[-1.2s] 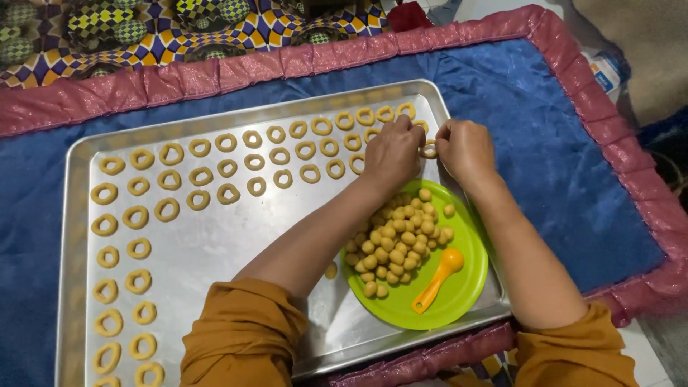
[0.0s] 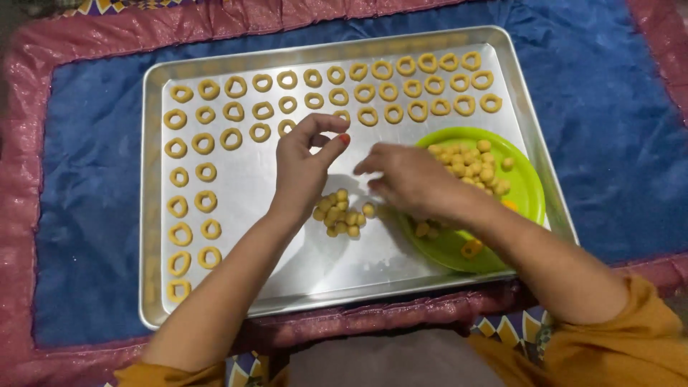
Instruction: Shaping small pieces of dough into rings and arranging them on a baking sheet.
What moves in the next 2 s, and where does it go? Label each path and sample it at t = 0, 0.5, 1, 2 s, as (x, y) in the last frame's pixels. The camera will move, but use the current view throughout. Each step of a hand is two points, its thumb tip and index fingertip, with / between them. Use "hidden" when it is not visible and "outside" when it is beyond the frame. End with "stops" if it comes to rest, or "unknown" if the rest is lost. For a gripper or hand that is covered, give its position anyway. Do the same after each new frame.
left hand: (347, 138)/(347, 124) (306, 133)/(348, 124) (209, 144)/(290, 97) (251, 136)/(328, 115)
right hand: (375, 188)/(364, 175) (324, 184)/(319, 169) (301, 291)/(282, 197) (331, 234)/(320, 132)

